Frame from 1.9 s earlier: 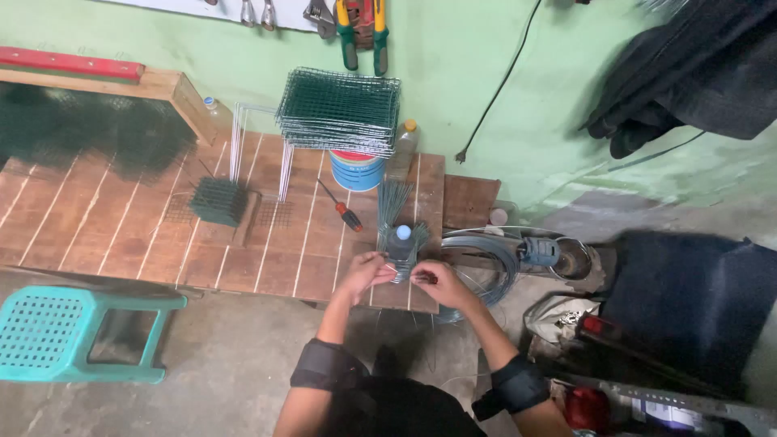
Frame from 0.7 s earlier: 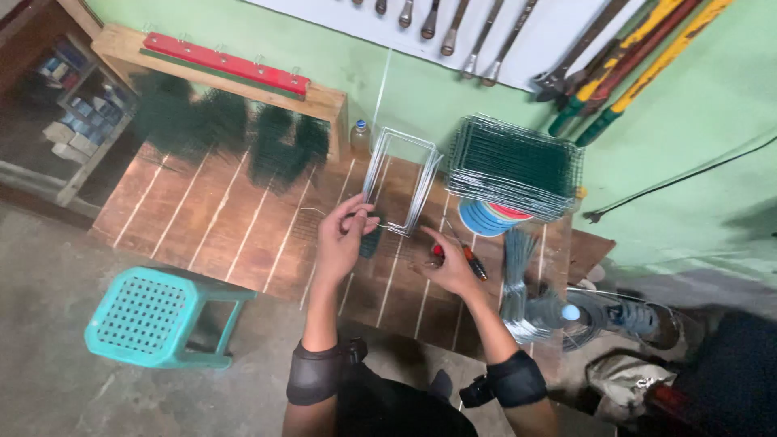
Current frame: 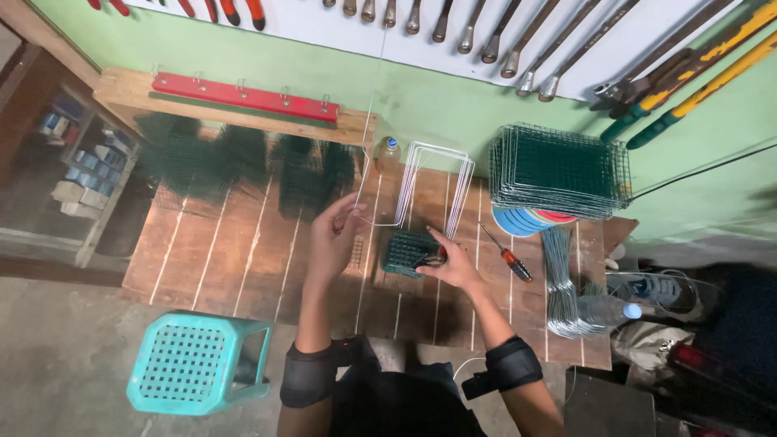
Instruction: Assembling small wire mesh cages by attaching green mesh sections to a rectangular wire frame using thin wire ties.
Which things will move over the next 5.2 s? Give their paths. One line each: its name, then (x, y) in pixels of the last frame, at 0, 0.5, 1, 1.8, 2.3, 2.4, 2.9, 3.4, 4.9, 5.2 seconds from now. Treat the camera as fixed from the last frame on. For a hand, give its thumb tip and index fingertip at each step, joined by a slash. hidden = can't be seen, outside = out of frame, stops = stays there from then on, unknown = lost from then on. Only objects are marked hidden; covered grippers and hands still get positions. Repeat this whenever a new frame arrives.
long bent silver wire: (363, 194) (358, 181) (355, 194) (366, 167) (371, 164) (369, 161) (368, 165) (367, 167) (332, 149) (334, 153)
red-handled pliers: (439, 255) (440, 241) (439, 220) (416, 205) (416, 205) (413, 204) (409, 202) (408, 206) (387, 194) (386, 196)
small green mesh square: hidden hidden hidden hidden (378, 189) (375, 188) (368, 182) (362, 180) (333, 168) (334, 173)
left hand: (357, 211)/(359, 195) (350, 199)/(352, 184) (337, 188)/(342, 169) (341, 185)/(351, 170) (344, 175)/(353, 161) (340, 172)/(349, 158) (375, 199)/(335, 142) (365, 189)/(336, 143) (330, 179)/(294, 132) (337, 191)/(333, 152)
right hand: (417, 272)/(428, 225) (418, 255)/(440, 202) (448, 200)/(444, 193) (398, 195)/(419, 179) (399, 191)/(407, 188) (395, 191)/(405, 187) (392, 188)/(399, 175) (403, 182)/(400, 187) (372, 179)/(378, 169) (370, 179)/(380, 167)

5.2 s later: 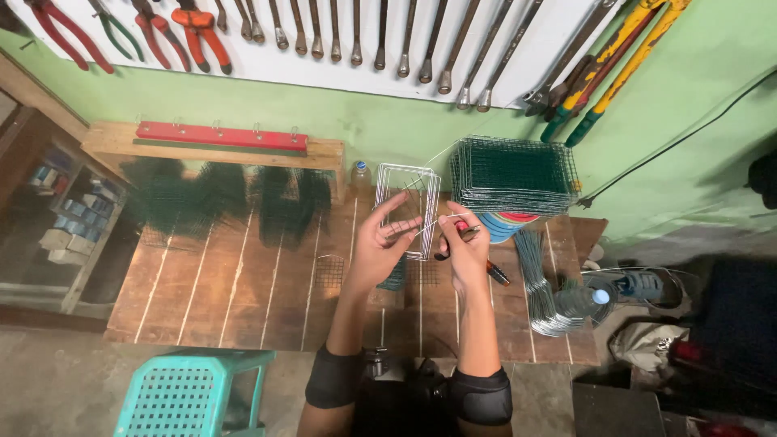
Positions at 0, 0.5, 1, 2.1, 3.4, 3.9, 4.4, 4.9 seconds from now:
small green mesh square: (402, 215) (410, 216) (412, 213) (405, 213) (394, 214) (394, 215) (394, 218) (402, 231)
left hand: (410, 235)/(402, 195) (426, 236)/(413, 192) (422, 233)/(409, 193) (410, 234)/(398, 195) (397, 238)/(382, 192) (399, 241)/(384, 192) (399, 244)/(386, 192) (396, 253)/(393, 204)
right hand: (441, 219)/(446, 203) (450, 220)/(456, 199) (450, 219)/(454, 198) (435, 221)/(435, 203) (429, 228)/(425, 214) (427, 233)/(419, 219) (425, 236)/(419, 214) (442, 237)/(425, 231)

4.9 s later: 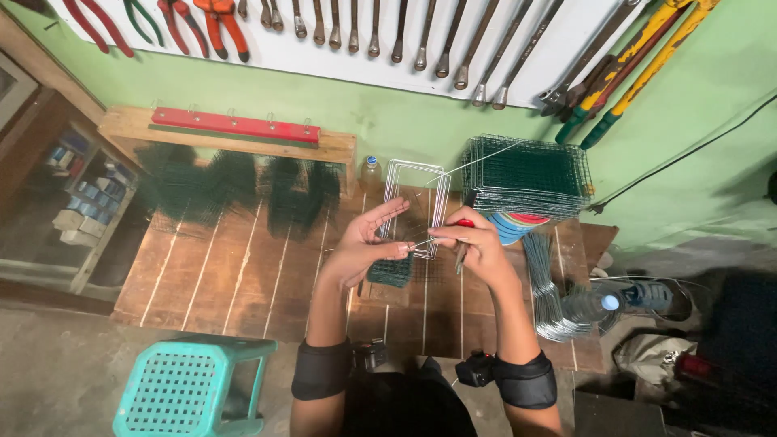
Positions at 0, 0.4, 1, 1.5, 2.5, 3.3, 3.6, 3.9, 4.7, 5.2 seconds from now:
long bent silver wire: (425, 192) (432, 204) (412, 189) (419, 186) (420, 186) (443, 209) (444, 198) (422, 182) (424, 185) (460, 184)
red-handled pliers: (463, 240) (468, 236) (471, 251) (469, 248) (467, 246) (475, 243) (475, 239) (481, 248) (478, 239) (511, 240)
small green mesh square: (410, 228) (413, 231) (405, 217) (407, 219) (407, 217) (415, 239) (418, 232) (409, 220) (414, 217) (442, 219)
left hand: (403, 249)/(403, 200) (401, 249)/(410, 208) (407, 243)/(401, 194) (412, 244)/(406, 194) (411, 243)/(403, 190) (406, 264)/(420, 212) (407, 255)/(414, 206) (409, 245)/(401, 193) (424, 240)/(414, 199) (455, 239)/(445, 195)
right hand: (451, 237)/(434, 229) (453, 255)/(436, 243) (444, 242)/(444, 228) (443, 238)/(441, 230) (444, 236)/(445, 232) (455, 261)/(442, 255) (454, 253)/(445, 243) (456, 238)/(454, 229) (457, 229)/(453, 226) (485, 234)/(491, 227)

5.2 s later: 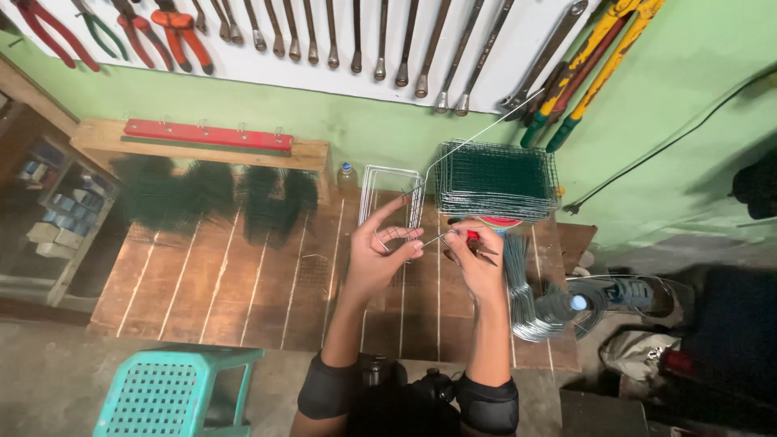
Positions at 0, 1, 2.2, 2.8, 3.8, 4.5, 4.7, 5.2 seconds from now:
long bent silver wire: (420, 188) (441, 187) (433, 185) (435, 186) (421, 189) (429, 194) stops
red-handled pliers: (474, 242) (489, 244) (475, 260) (467, 243) (464, 240) (471, 246) stops
small green mesh square: (404, 223) (420, 226) (418, 224) (422, 225) (415, 224) (415, 228) (417, 230) (422, 231)
left hand: (416, 243)/(405, 199) (432, 245)/(425, 200) (433, 238)/(421, 197) (436, 238)/(425, 200) (428, 238)/(414, 198) (429, 241)/(419, 204) (431, 241)/(422, 208) (435, 247)/(420, 202)
right hand: (448, 237)/(454, 230) (466, 236)/(463, 232) (456, 246)/(456, 237) (451, 235)/(455, 243) (457, 236)/(460, 243) (458, 240)/(461, 244) stops

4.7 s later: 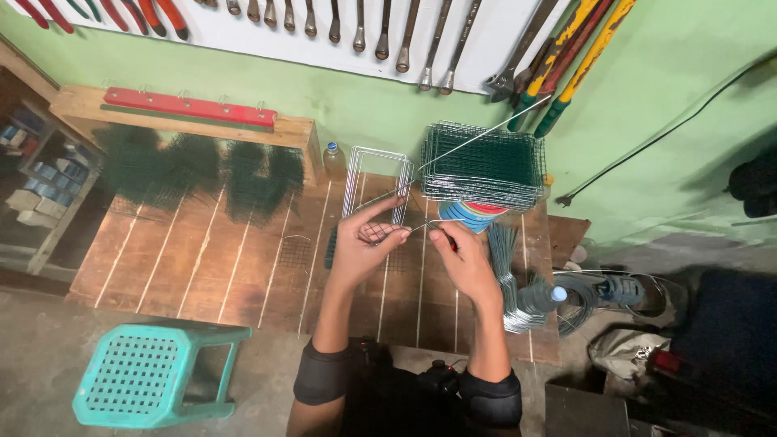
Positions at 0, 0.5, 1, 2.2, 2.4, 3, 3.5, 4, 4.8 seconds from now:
long bent silver wire: (410, 185) (407, 183) (421, 194) (421, 190) (421, 190) (424, 194) (416, 185) stops
red-handled pliers: (448, 240) (448, 241) (454, 232) (438, 254) (439, 254) (441, 254) (441, 253) (444, 249) (453, 242)
small green mesh square: (390, 220) (394, 220) (400, 232) (399, 229) (399, 229) (403, 230) (398, 228) (400, 230) (405, 230)
left hand: (403, 232)/(396, 197) (405, 238)/(393, 190) (404, 248)/(401, 204) (410, 235)/(405, 209) (412, 235)/(405, 209) (414, 235)/(410, 209) (415, 241)/(401, 200) (417, 245)/(400, 196) (418, 248)/(401, 201)
right hand: (432, 234)/(437, 236) (431, 236)/(440, 240) (426, 250)/(444, 227) (443, 229)/(430, 249) (443, 228)/(432, 250) (449, 225)/(433, 252) (451, 228)/(437, 254) (450, 237)/(440, 250) (450, 239)/(455, 245)

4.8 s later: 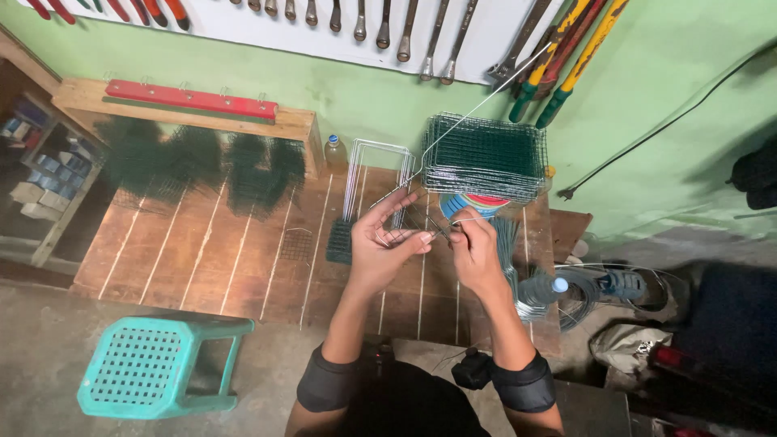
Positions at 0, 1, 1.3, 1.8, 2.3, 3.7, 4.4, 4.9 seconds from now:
long bent silver wire: (420, 172) (435, 181) (419, 174) (397, 162) (360, 165) (360, 178) (370, 197) (369, 201)
red-handled pliers: (454, 231) (461, 232) (470, 239) (456, 220) (423, 213) (432, 177) (420, 203) (421, 206)
small green mesh square: (407, 218) (413, 224) (401, 217) (381, 201) (353, 194) (367, 135) (373, 159) (378, 158)
left hand: (420, 236)/(403, 190) (428, 245)/(418, 192) (416, 238)/(402, 189) (394, 220)/(373, 170) (363, 223)/(336, 164) (353, 166)/(348, 149) (370, 194)/(369, 180) (371, 201)/(371, 189)
right hand: (452, 227)/(456, 233) (450, 246)/(455, 221) (454, 227)/(451, 223) (434, 210)/(433, 209) (418, 192)/(408, 196) (410, 163)/(408, 160) (416, 182)/(408, 176) (409, 187)/(427, 159)

